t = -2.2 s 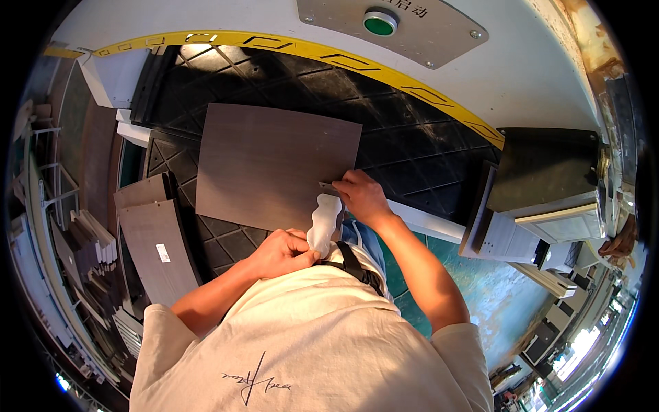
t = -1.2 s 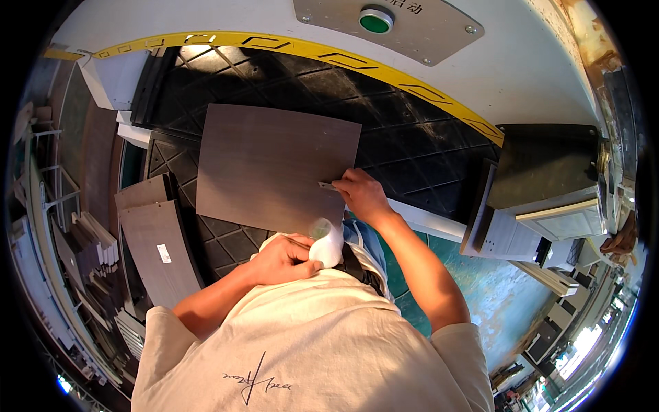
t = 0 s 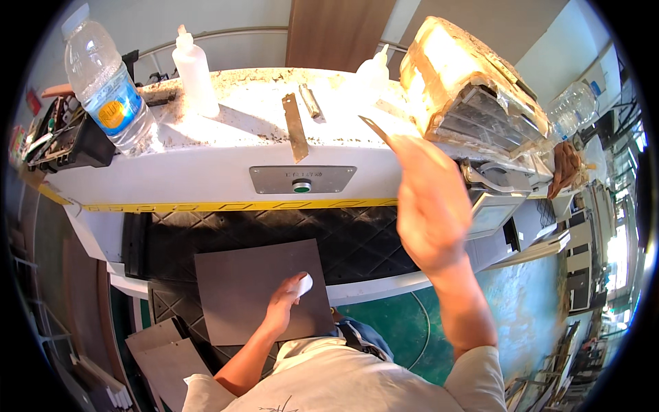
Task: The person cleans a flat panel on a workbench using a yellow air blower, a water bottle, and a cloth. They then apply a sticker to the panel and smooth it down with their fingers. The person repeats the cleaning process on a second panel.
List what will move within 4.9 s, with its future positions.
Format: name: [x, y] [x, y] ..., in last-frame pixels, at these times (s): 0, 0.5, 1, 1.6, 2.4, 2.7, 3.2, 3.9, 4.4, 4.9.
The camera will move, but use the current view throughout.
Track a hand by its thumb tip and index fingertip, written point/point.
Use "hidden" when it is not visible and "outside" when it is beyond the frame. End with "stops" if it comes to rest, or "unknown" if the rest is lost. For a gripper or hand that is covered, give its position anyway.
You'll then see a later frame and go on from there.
large clear plastic bottle with blue cap: [569, 109] [569, 109] [569, 109] [569, 109] [569, 109] [569, 109] [569, 109] [577, 108] [540, 289] [431, 350]
left hand: [297, 297]/[303, 276] [301, 287]/[306, 268] [404, 320]/[415, 310] [424, 323]/[431, 317] [350, 300]/[344, 278] [332, 294]/[327, 267] [322, 269]/[309, 246] [331, 267]/[319, 243] [345, 297]/[351, 276] [424, 366]/[439, 345]
right hand: [409, 180]/[400, 141] [342, 287]/[335, 272] [372, 344]/[377, 326] [420, 377]/[429, 344] [414, 335]/[412, 332] [411, 357]/[422, 351] [566, 137]/[570, 135] [553, 110]/[566, 118] [497, 314]/[532, 268] [433, 347]/[412, 330]

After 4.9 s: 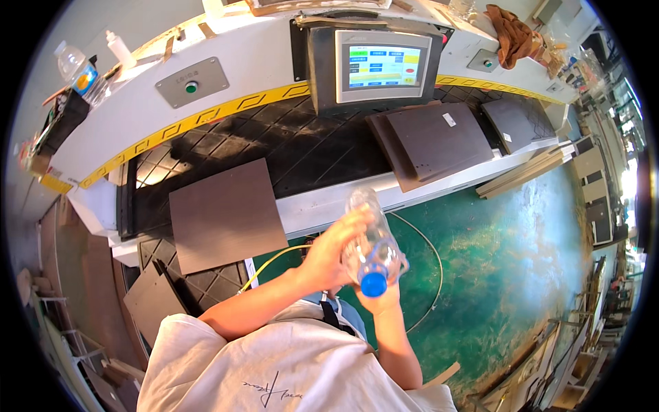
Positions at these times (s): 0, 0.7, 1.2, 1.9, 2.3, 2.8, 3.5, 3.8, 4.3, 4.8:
brown rectangular panel: [226, 215] [236, 214] [243, 215] [240, 228] [240, 227] [238, 229] [239, 229] [240, 229] [239, 229] [245, 228]
large clear plastic bottle with blue cap: [371, 240] [387, 253] [331, 193] [290, 145] [289, 146] [298, 170] [271, 147] [269, 149] [293, 143] [301, 157]
left hand: [373, 268]/[368, 224] [291, 244]/[289, 220] [239, 177]/[231, 165] [239, 189]/[230, 179] stops
right hand: [397, 253]/[373, 237] [415, 260]/[388, 244] [328, 207]/[345, 185] [286, 160]/[304, 148] [290, 154]/[305, 146] [296, 186]/[307, 167] [273, 173]/[283, 155] [270, 171]/[282, 154] [295, 164]/[310, 146] [301, 178]/[311, 164]

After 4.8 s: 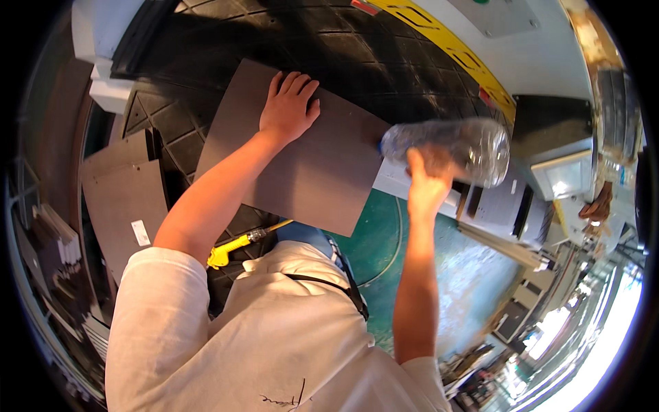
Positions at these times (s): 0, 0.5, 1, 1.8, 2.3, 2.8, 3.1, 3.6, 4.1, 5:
large clear plastic bottle with blue cap: [447, 148] [438, 139] [430, 142] [409, 169] [424, 176] [409, 190] [420, 194] [429, 180] [423, 173] [435, 121]
right hand: [412, 152]/[430, 147] [397, 153]/[421, 143] [389, 151]/[407, 142] [365, 186]/[390, 172] [383, 187]/[408, 171] [367, 206]/[389, 186] [389, 201]/[410, 184] [383, 196]/[409, 180] [379, 187]/[401, 175] [397, 131]/[416, 127]

